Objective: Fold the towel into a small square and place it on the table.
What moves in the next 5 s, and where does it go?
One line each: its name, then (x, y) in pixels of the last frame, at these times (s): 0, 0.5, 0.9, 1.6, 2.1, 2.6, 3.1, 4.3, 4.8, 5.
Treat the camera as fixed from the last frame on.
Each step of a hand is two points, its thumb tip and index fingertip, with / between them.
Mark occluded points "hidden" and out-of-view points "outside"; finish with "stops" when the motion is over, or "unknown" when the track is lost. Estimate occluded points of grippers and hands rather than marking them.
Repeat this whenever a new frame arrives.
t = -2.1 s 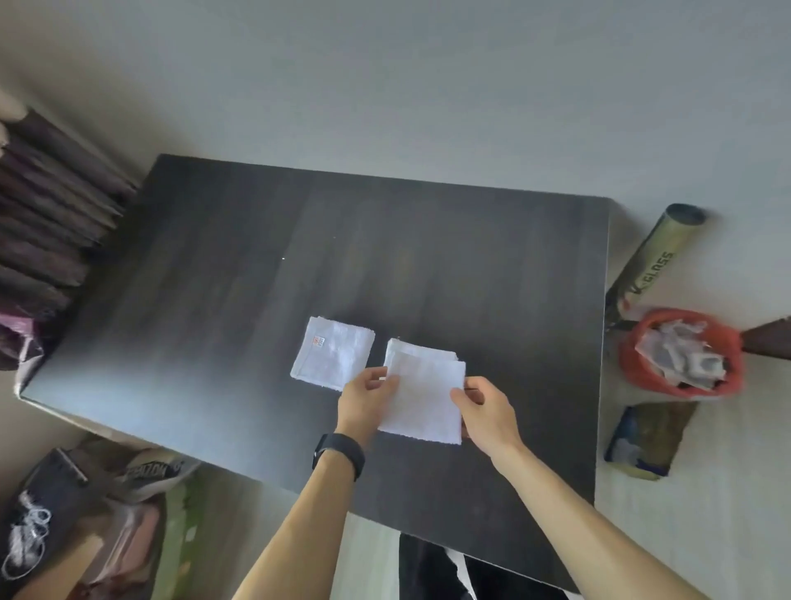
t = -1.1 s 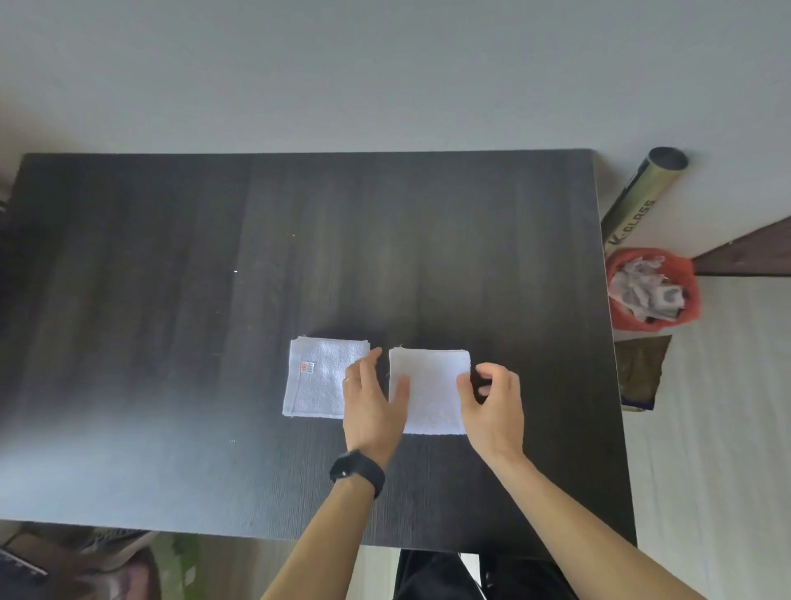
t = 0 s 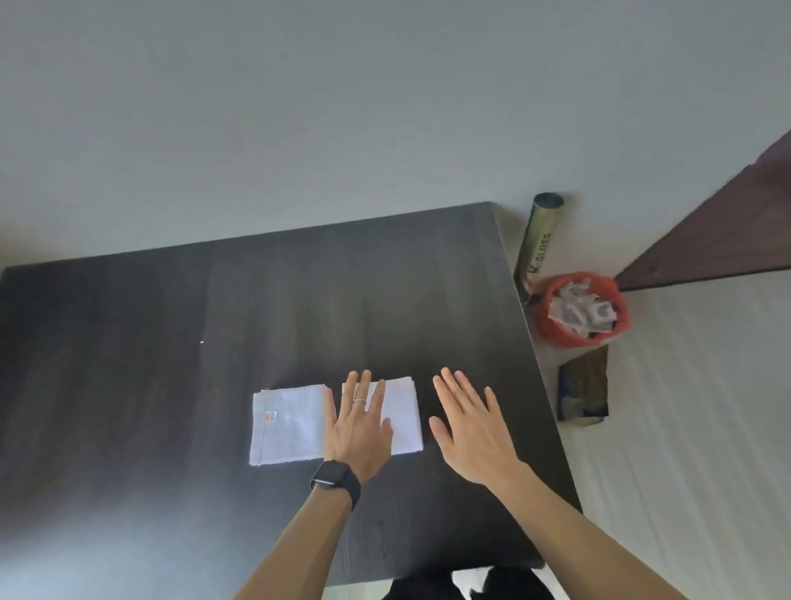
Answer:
left hand: (388, 417)/(381, 383) outside unknown
right hand: (434, 410)/(437, 376) outside unknown

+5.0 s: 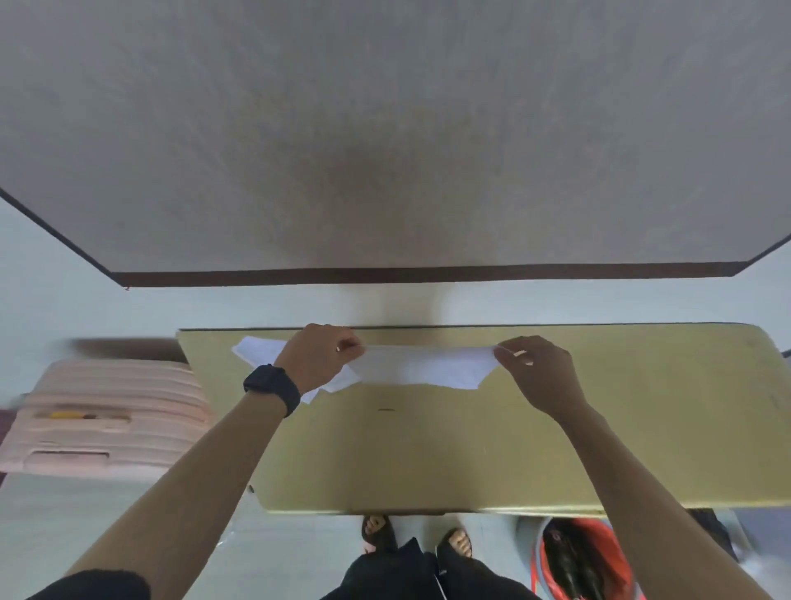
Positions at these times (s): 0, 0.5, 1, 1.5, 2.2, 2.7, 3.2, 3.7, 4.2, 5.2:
small white towel: (424, 366) (459, 456) (445, 393) (446, 403) (444, 409) (444, 411) (444, 410) (444, 414) stops
left hand: (359, 345)/(359, 353) (384, 433)/(386, 432) (395, 354)/(394, 359) (396, 416)/(390, 417) (394, 429)/(388, 432) (402, 440)/(390, 426) (427, 442)/(426, 441) (418, 441)/(423, 445) (410, 442)/(420, 445) (430, 418)/(412, 397)
right hand: (499, 352)/(495, 354) (530, 436)/(533, 436) (498, 356)/(494, 357) (504, 411)/(506, 411) (501, 420)/(502, 421) (492, 431)/(502, 426) (472, 437)/(472, 435) (484, 443)/(481, 448) (489, 453)/(476, 444) (460, 417)/(472, 398)

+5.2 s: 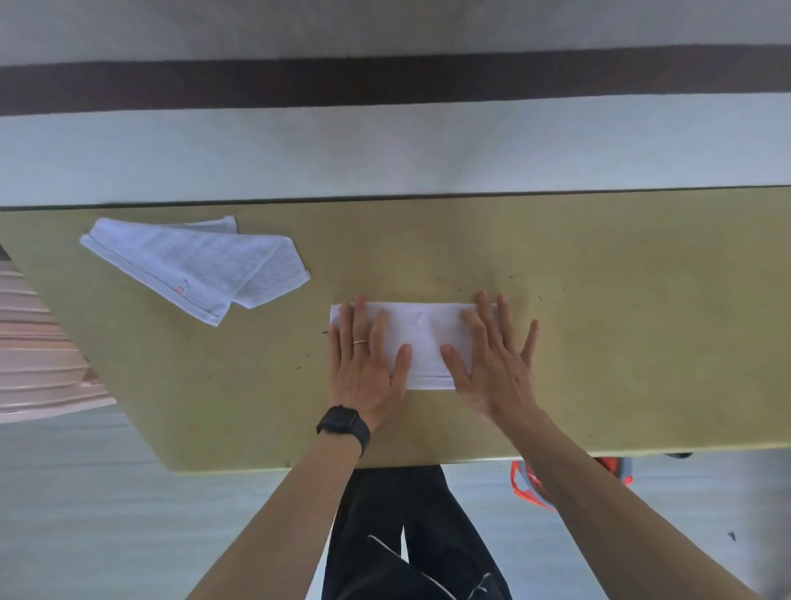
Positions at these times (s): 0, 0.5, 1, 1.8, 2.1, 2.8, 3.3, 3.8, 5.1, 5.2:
small white towel: (420, 345) (411, 323) (416, 364) (409, 370) (411, 353) (410, 351) (409, 348) (409, 348) (223, 514) outside
left hand: (402, 346)/(377, 312) (389, 331)/(414, 300) (401, 470)/(392, 432) (385, 354)/(383, 342) (380, 313)/(379, 304) (378, 305)/(380, 307) (402, 352)/(397, 314) (389, 345)/(375, 302) (157, 535)/(156, 494) outside
right hand: (447, 344)/(466, 312) (442, 394)/(448, 365) (442, 450)/(437, 428) (447, 362)/(447, 358) (453, 315)/(448, 318) (446, 309)/(452, 317) (423, 351)/(430, 316) (429, 346)/(446, 306) (258, 464)/(247, 448) outside/(115, 584)

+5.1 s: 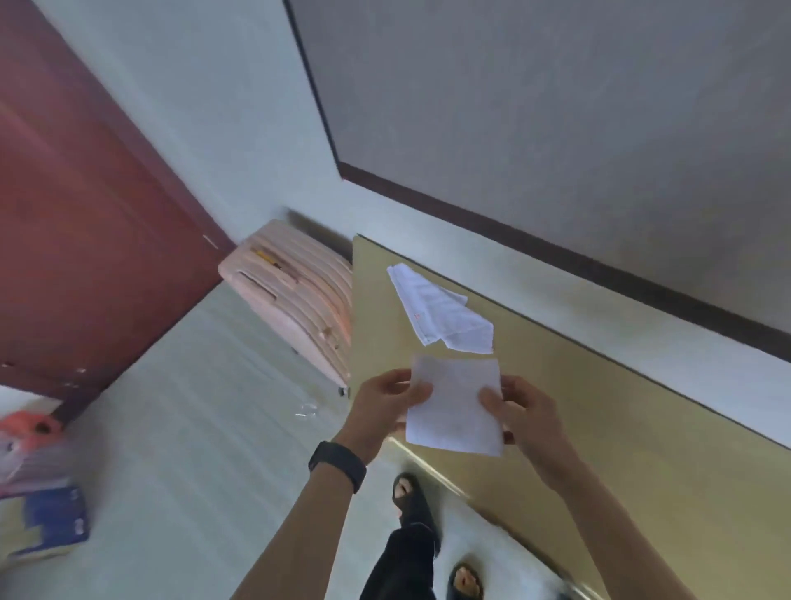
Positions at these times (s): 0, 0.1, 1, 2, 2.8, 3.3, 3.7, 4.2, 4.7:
small white towel: (454, 405) (413, 412) outside outside outside outside outside outside outside
left hand: (433, 389)/(428, 379) (383, 412)/(380, 392) outside outside outside outside outside outside outside
right hand: (485, 392)/(482, 384) (439, 399)/(435, 385) outside outside outside outside outside outside outside

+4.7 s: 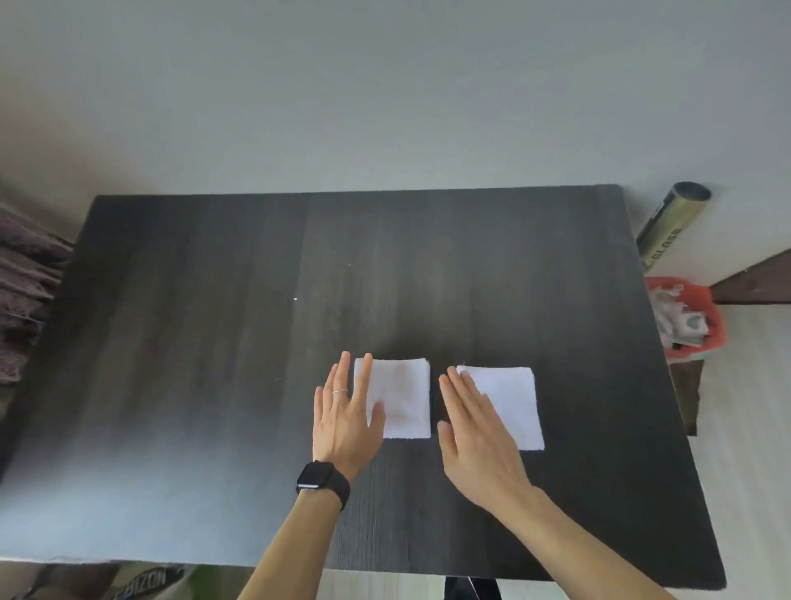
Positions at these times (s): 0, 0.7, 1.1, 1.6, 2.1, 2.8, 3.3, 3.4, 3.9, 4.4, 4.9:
left hand: (377, 405)/(364, 358) outside unknown
right hand: (439, 419)/(445, 373) outside unknown

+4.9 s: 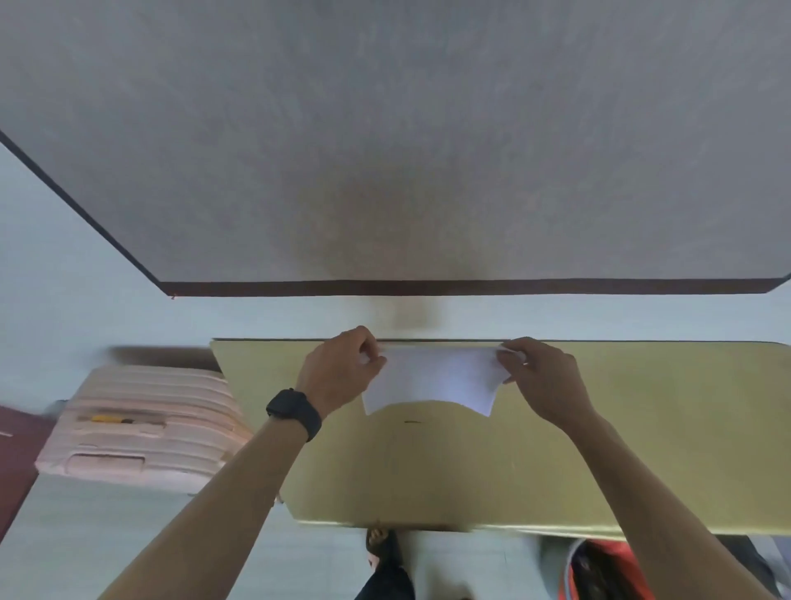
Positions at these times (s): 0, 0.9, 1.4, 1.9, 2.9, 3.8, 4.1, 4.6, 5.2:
small white towel with tag: (433, 375) (450, 440) (435, 381) (434, 396) (432, 399) (430, 396) (430, 396) (435, 424) (431, 430)
left hand: (380, 356)/(371, 354) (389, 386)/(389, 389) (394, 352)/(393, 360) (383, 411)/(380, 413) (382, 418)/(379, 418) (426, 406)/(413, 378) (420, 402)/(407, 375) (421, 389)/(414, 393) (439, 375)/(441, 372)
right hand: (507, 354)/(499, 356) (516, 395)/(517, 399) (484, 357)/(484, 366) (487, 414)/(487, 414) (489, 413)/(490, 418) (437, 400)/(451, 374) (445, 397)/(460, 371) (478, 394)/(483, 386) (476, 396)/(479, 388)

